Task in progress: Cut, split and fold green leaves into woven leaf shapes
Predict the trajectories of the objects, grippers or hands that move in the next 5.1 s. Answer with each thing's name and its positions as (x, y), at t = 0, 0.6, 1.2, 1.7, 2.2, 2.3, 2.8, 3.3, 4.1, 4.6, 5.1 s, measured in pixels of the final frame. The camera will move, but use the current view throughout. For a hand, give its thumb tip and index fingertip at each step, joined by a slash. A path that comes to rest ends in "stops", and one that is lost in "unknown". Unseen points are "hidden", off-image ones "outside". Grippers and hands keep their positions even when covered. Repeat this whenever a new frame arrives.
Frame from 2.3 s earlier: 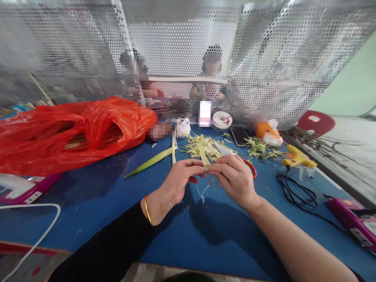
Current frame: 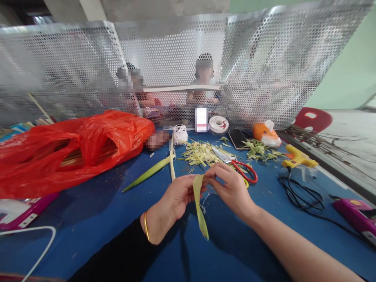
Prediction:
pale green leaf: (200, 208) (196, 167) (198, 158) (201, 163) (209, 154) (205, 156) (193, 156) (199, 154) (196, 155) (201, 157) (200, 165)
right hand: (209, 177)/(206, 181) (205, 180)/(206, 185) (208, 178)/(210, 184) (207, 178)/(210, 173) (209, 176)/(212, 171) (208, 176)/(211, 171) (208, 177)/(204, 182) (208, 175)/(208, 174) (208, 176)/(205, 180) (209, 177)/(209, 184) (207, 179)/(209, 172)

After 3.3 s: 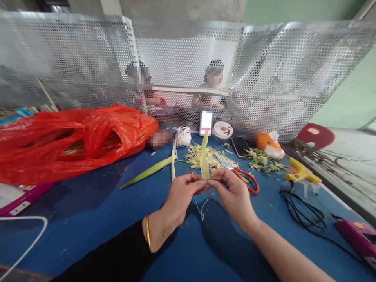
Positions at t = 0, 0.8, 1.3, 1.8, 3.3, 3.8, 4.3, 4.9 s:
pale green leaf: (204, 158) (201, 159) (206, 161) (204, 169) (229, 190) (228, 202) (209, 163) (215, 163)
right hand: (211, 180)/(211, 179) (211, 181)/(208, 185) (212, 182)/(211, 190) (209, 185)/(212, 177) (212, 181)/(211, 183) (212, 181)/(212, 178) (210, 180)/(209, 181) (210, 181)/(209, 186)

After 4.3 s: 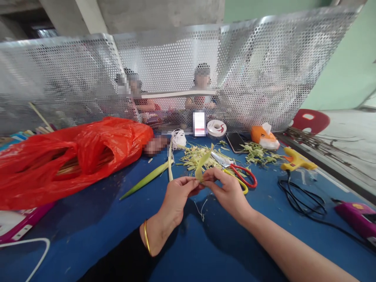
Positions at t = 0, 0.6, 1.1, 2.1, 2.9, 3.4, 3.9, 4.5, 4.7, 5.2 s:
pale green leaf: (201, 164) (207, 163) (210, 163) (203, 161) (197, 166) (201, 165) (198, 170) (196, 168) (197, 166) (212, 164)
left hand: (202, 179)/(200, 181) (203, 182)/(202, 182) (201, 181)/(203, 182) (200, 181)/(201, 184) (203, 182)/(200, 186) (204, 181)/(203, 184) (205, 186)/(204, 182) (200, 183)/(200, 180) (202, 184)/(200, 181) (204, 187)/(204, 181)
right hand: (205, 181)/(204, 181) (205, 182)/(204, 187) (204, 183)/(207, 181) (204, 181)/(203, 186) (205, 185)/(204, 193) (205, 186)/(205, 188) (207, 182)/(206, 187) (205, 181)/(199, 186) (205, 180)/(201, 186) (205, 179)/(206, 186)

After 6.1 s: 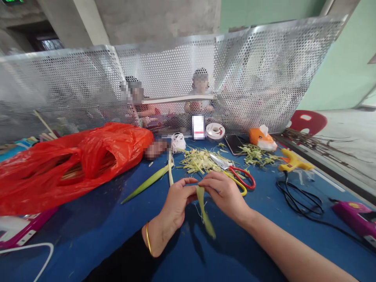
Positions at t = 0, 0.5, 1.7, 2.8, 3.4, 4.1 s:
pale green leaf: (204, 211) (206, 179) (204, 200) (205, 173) (198, 193) (204, 184)
left hand: (201, 188)/(196, 182) (205, 186)/(207, 187) (203, 186)/(204, 192) (209, 187)/(208, 193) (203, 184)/(205, 188) (204, 185)/(206, 188)
right hand: (205, 183)/(198, 187) (204, 182)/(205, 189) (205, 182)/(199, 185) (206, 180)/(205, 190) (204, 182)/(197, 184) (204, 182)/(201, 186)

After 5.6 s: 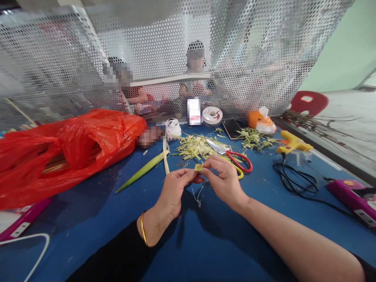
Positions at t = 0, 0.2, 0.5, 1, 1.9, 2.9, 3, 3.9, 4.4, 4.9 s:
pale green leaf: (199, 168) (199, 163) (196, 172) (201, 159) (197, 167) (188, 175) (191, 171) (191, 159) (192, 163) (195, 164)

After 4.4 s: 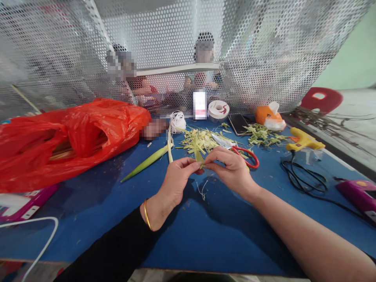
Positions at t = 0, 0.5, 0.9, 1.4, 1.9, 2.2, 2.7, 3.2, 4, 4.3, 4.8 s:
pale green leaf: (199, 156) (201, 157) (207, 153) (207, 155) (210, 155) (208, 156) (209, 159) (216, 162) (210, 170) (178, 143) (151, 148)
left hand: (203, 163)/(201, 167) (203, 162)/(205, 171) (208, 167)/(206, 167) (206, 166)/(207, 166) (207, 165)/(206, 164) (205, 164)/(203, 165) (204, 166)/(203, 165) (204, 166)/(204, 167) (202, 168)/(202, 167) (174, 146)/(174, 146) (144, 152)/(146, 154)
right hand: (205, 164)/(205, 168) (205, 164)/(209, 167) (205, 163)/(209, 164) (206, 164)/(209, 163) (205, 161)/(210, 164) (204, 161)/(206, 165) (202, 163)/(202, 159) (204, 162)/(204, 165) (202, 166)/(200, 172) (209, 158)/(209, 148) (201, 155)/(200, 155)

